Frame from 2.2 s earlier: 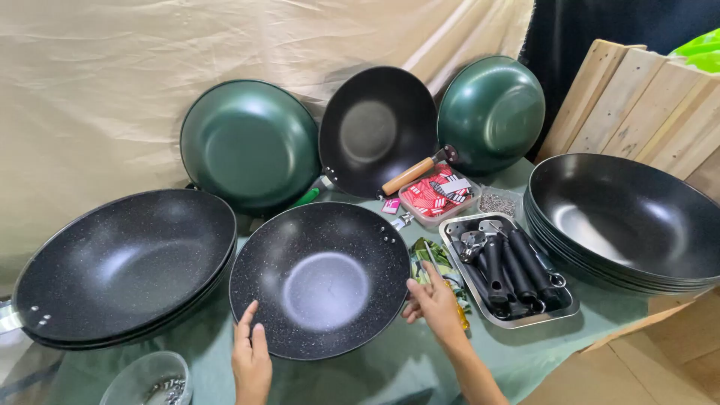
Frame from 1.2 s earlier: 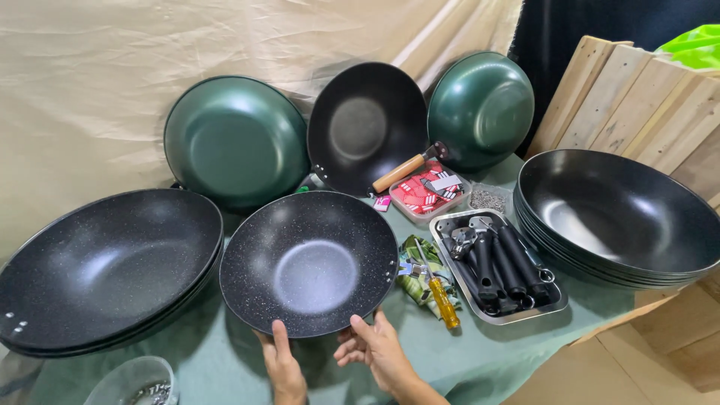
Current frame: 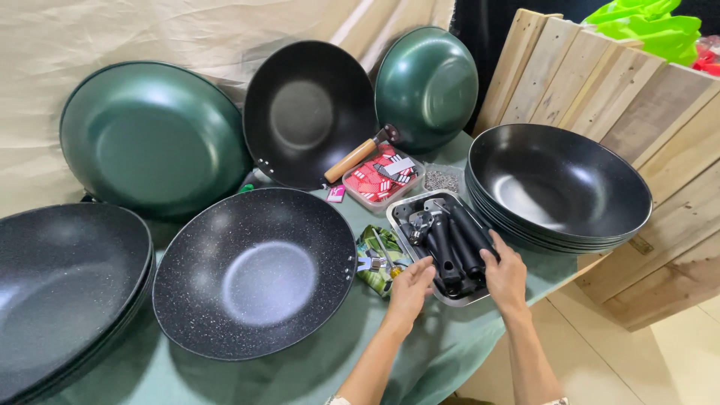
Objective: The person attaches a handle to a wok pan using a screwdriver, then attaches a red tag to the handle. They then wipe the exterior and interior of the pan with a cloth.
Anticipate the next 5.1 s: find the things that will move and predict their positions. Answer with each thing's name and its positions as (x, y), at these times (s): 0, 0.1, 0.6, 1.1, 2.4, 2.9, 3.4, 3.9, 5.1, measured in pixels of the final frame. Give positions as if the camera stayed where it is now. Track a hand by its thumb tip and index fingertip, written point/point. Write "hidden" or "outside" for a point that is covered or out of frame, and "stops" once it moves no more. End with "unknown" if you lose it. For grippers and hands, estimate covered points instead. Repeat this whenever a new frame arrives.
black tubular handle grip: (472, 232) (472, 229) (423, 251) (427, 253) (414, 262) stops
green handle end cap with ring bolt: (486, 240) (486, 240) (486, 240) (486, 240) (486, 240) (486, 240) (487, 241) (493, 262) (469, 259)
left hand: (432, 268)/(430, 258) (418, 268)/(415, 258) (377, 261)/(393, 268) (370, 259)/(382, 266) (372, 261)/(379, 263) (386, 262)/(394, 268) stops
right hand: (483, 252)/(491, 232) (482, 253)/(493, 231) (421, 274)/(416, 253) (423, 264)/(426, 253) (391, 273)/(404, 255) (408, 279)/(415, 253) (501, 251)/(508, 244) (510, 260)/(507, 257) (490, 255)/(486, 252)

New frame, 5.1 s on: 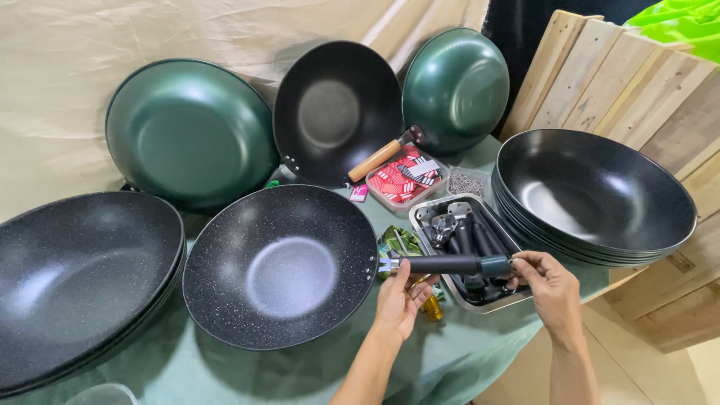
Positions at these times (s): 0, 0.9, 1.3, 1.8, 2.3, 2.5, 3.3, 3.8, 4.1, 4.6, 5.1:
left hand: (406, 261)/(413, 267) (415, 263)/(425, 268) (470, 262)/(473, 267) stops
right hand: (518, 262)/(513, 259) (501, 267)/(500, 259) (503, 269)/(503, 268) (515, 275)/(513, 257) (510, 278)/(509, 259) (517, 267)/(510, 259) (506, 260)/(507, 255) (510, 264)/(509, 261) (512, 277)/(505, 257) (505, 263)/(504, 269) (505, 265)/(506, 265)

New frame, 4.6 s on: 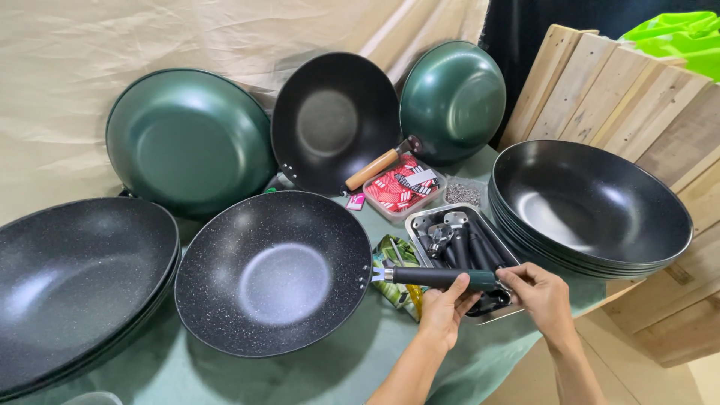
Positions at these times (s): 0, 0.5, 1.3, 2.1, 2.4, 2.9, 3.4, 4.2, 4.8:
left hand: (465, 275)/(464, 280) (466, 275)/(465, 278) (464, 274)/(462, 276) (462, 273)/(462, 275) (464, 274)/(463, 278) (471, 279)/(468, 276) (468, 273)/(476, 275) stops
right hand: (499, 272)/(498, 278) (499, 274)/(501, 275) (497, 271)/(501, 275) (497, 268)/(501, 272) (504, 277)/(505, 296) (495, 264)/(503, 291) (500, 268)/(497, 269) (503, 292)/(502, 257) (504, 271)/(498, 263)

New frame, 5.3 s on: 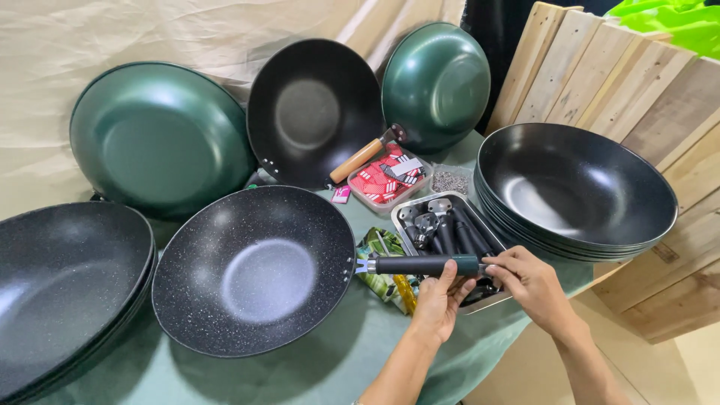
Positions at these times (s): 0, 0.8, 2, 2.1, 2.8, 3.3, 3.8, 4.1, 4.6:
left hand: (453, 262)/(466, 265) (453, 262)/(468, 266) (451, 260)/(459, 262) (451, 261)/(461, 261) (450, 259)/(466, 264) (452, 260)/(469, 264) (468, 281)/(466, 250) (466, 278)/(464, 253) (466, 276)/(462, 248)

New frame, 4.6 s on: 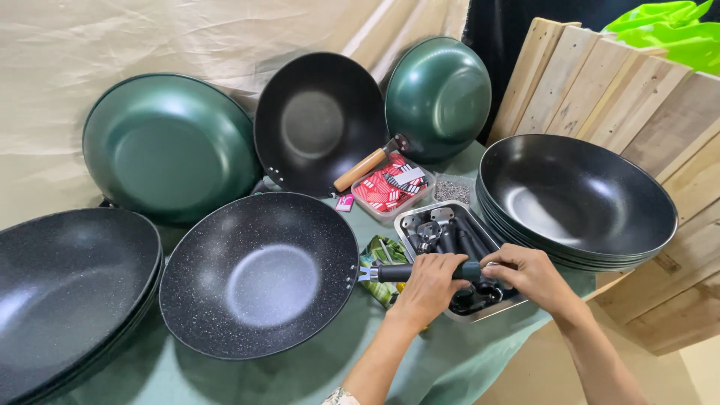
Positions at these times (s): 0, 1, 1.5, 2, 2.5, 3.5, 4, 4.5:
left hand: (469, 285)/(465, 257) (471, 294)/(468, 258) (456, 279)/(464, 283) (455, 276)/(460, 274) stops
right hand: (485, 271)/(480, 265) (481, 265)/(476, 257) (481, 267)/(474, 252) (488, 291)/(483, 271) (490, 270)/(485, 265) (491, 281)/(482, 277) (483, 268)/(483, 274) (481, 262)/(495, 289)

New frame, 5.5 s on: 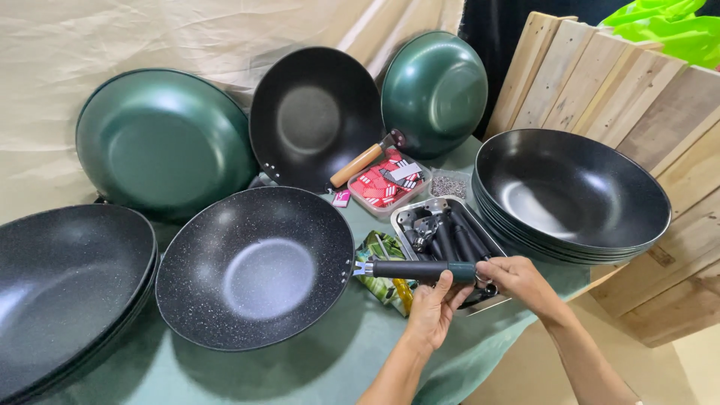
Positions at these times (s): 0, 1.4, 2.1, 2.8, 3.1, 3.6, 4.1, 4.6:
right hand: (478, 263)/(487, 289) (485, 281)/(477, 266) (484, 284)/(478, 265) (483, 288)/(478, 263) (481, 277)/(475, 278) (477, 261)/(471, 259) (484, 271)/(476, 268) (484, 288)/(479, 259)

